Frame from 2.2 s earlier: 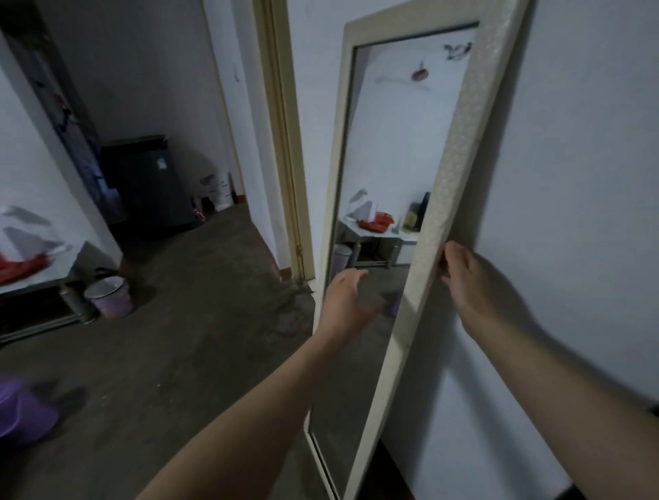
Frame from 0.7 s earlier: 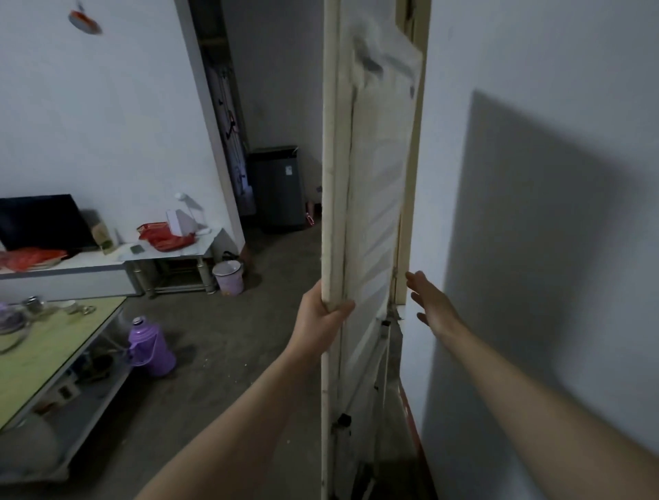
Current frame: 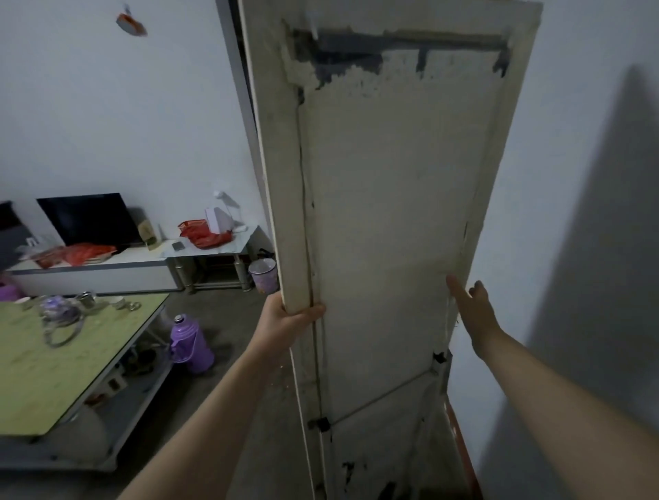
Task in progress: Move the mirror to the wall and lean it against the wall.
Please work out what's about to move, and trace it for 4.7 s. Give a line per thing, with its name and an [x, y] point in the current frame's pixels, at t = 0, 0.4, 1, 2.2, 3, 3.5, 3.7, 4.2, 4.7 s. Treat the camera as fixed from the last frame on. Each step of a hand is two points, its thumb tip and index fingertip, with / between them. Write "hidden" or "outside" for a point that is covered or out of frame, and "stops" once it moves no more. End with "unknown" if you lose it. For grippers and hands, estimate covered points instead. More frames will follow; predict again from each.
tall cream-framed mirror: [379, 294] [357, 274] [327, 267] [165, 290] outside outside outside outside outside
left hand: [323, 308]/[321, 298] [302, 293]/[296, 279] [266, 284]/[252, 275] [74, 337]/[54, 332] outside outside outside outside outside
right hand: [449, 273]/[472, 277] [412, 251]/[422, 250] [380, 248]/[385, 254] [225, 250]/[240, 248] outside outside outside outside outside

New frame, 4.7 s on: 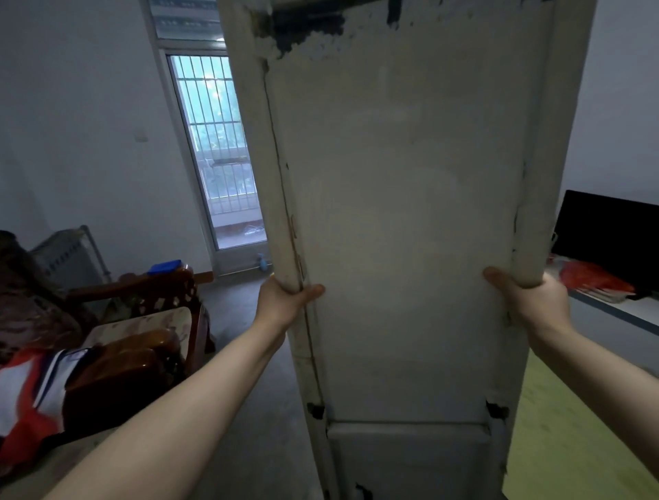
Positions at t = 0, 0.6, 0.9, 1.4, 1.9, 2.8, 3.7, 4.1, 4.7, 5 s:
tall cream-framed mirror: [405, 287] [308, 216] [290, 202] [264, 188] [257, 181] [228, 173] [181, 176] [159, 181] [143, 180] [144, 181]
left hand: [322, 289]/[311, 273] [269, 221]/[263, 214] [255, 205]/[249, 200] [237, 190]/[232, 186] [234, 183]/[230, 180] [210, 175]/[206, 173] [166, 180]/[160, 178] [148, 184]/[141, 182] stops
right hand: [480, 268]/[496, 264] [341, 203]/[356, 206] [319, 192]/[328, 195] [287, 181]/[296, 185] [276, 175]/[282, 176] [245, 168]/[248, 168] [191, 170]/[193, 171] [168, 175]/[170, 178] [143, 175]/[141, 177] [141, 175]/[139, 177]

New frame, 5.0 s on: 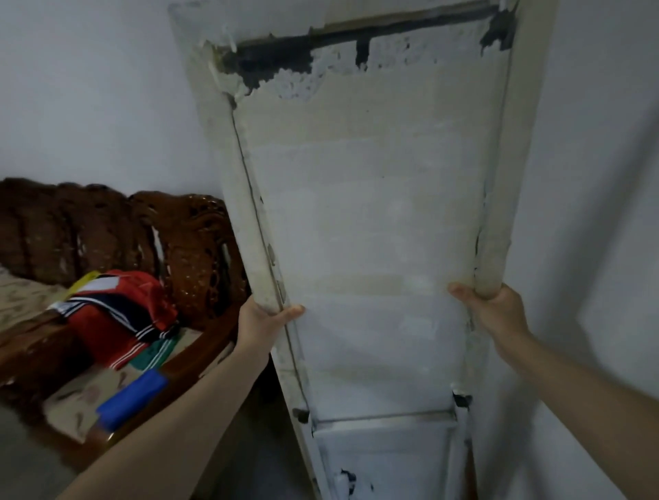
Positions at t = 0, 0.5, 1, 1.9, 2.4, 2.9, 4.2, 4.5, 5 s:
tall cream-framed mirror: [377, 299] [347, 300] [349, 294] [362, 311] [365, 352] [368, 365] [490, 433] [542, 419] [593, 398]
left hand: [302, 308]/[287, 288] [277, 327]/[256, 308] [292, 334]/[277, 314] [312, 353]/[304, 334] [332, 370]/[329, 367] [350, 389]/[346, 396] [453, 311]/[452, 302] [513, 265]/[504, 268] [569, 261]/[564, 288]
right hand: [447, 282]/[462, 285] [410, 264]/[420, 263] [400, 255]/[413, 242] [397, 292]/[420, 255] [311, 311]/[381, 254] [273, 321]/[385, 262] [526, 461]/[536, 414] [580, 498]/[623, 381] outside

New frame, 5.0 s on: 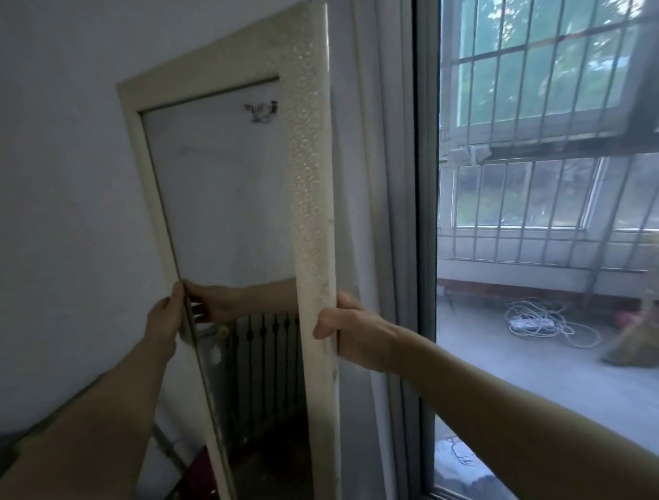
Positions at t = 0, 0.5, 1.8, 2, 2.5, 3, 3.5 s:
tall cream-framed mirror: [250, 325] [218, 332] [233, 314] [237, 315] [235, 315] [237, 323] [249, 335]
left hand: [175, 277]/[189, 296] [132, 299]/[135, 317] [154, 283]/[148, 299] [157, 294]/[154, 305] [166, 298]/[173, 311] [164, 312]/[149, 317] [170, 352]/[167, 354]
right hand: [312, 335]/[293, 310] [266, 299]/[281, 325] [273, 276]/[279, 281] [276, 274]/[282, 273] [274, 282]/[282, 277] [278, 288]/[281, 277] [298, 297]/[292, 289]

